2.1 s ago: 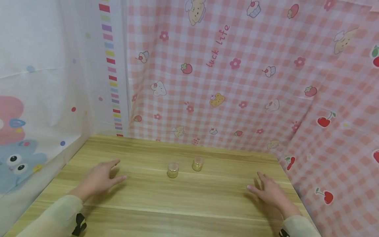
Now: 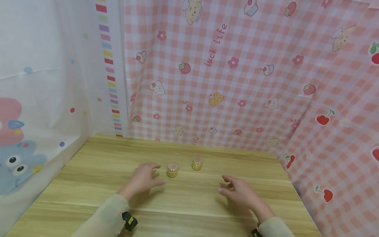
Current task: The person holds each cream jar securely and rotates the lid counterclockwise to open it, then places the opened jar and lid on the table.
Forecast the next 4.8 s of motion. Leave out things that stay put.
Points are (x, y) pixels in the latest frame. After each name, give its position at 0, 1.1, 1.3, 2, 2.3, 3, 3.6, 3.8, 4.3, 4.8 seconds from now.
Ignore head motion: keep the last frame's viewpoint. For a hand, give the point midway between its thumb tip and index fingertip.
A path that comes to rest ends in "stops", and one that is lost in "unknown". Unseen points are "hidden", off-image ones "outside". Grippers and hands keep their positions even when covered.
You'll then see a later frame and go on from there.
small gold cream jar: (172, 172) (172, 171) (172, 171) (171, 170) (170, 170) (178, 180) (179, 184) (179, 186) stops
gold jar lid with white inside: (172, 167) (173, 166) (173, 165) (173, 167) (173, 166) (185, 177) (185, 181) (185, 183) stops
left hand: (163, 171) (173, 169) (173, 168) (173, 169) (173, 169) (181, 181) (183, 181) (183, 183) stops
right hand: (218, 180) (196, 183) (196, 183) (195, 184) (194, 183) (185, 174) (182, 178) (182, 180) (183, 181) (183, 184)

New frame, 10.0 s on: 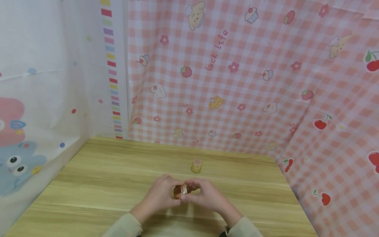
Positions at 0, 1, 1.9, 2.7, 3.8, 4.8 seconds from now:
small gold cream jar: (177, 192) (176, 191) (175, 188) (164, 180) (159, 176) (160, 178)
gold jar lid with white inside: (185, 190) (187, 188) (190, 187) (182, 180) (171, 178) (171, 178)
left hand: (183, 190) (180, 189) (177, 186) (167, 180) (162, 175) (160, 179)
right hand: (182, 187) (186, 185) (188, 185) (179, 179) (170, 177) (191, 177)

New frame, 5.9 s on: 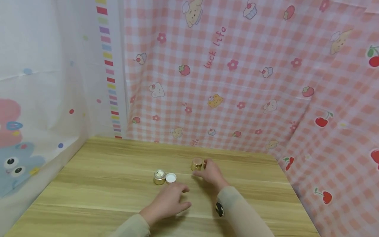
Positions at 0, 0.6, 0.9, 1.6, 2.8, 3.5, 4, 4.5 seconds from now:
small gold cream jar: (197, 167) (197, 166) (197, 166) (210, 176) (201, 201) (200, 202) (200, 198) (199, 199)
gold jar lid with white inside: (197, 162) (197, 161) (197, 161) (207, 172) (194, 198) stops
right hand: (197, 165) (193, 165) (193, 164) (204, 175) (192, 201) (190, 197) (192, 201) (190, 198)

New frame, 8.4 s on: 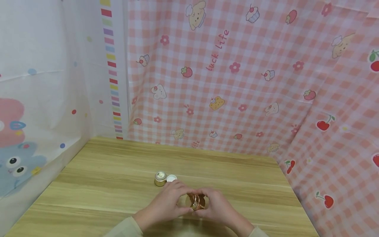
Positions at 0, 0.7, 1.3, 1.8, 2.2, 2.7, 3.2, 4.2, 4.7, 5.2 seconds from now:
small gold cream jar: (201, 203) (201, 204) (201, 205) (201, 205) (201, 205) (199, 204) (203, 203) (215, 187) stops
gold jar lid with white inside: (194, 201) (193, 201) (192, 204) (192, 204) (190, 204) (184, 201) (180, 201) (199, 188) stops
left hand: (193, 198) (194, 199) (195, 201) (194, 202) (192, 200) (189, 198) (187, 197) (199, 187) (200, 186) (200, 184)
right hand: (191, 200) (192, 202) (193, 204) (192, 204) (192, 203) (193, 204) (197, 203) (210, 186) stops

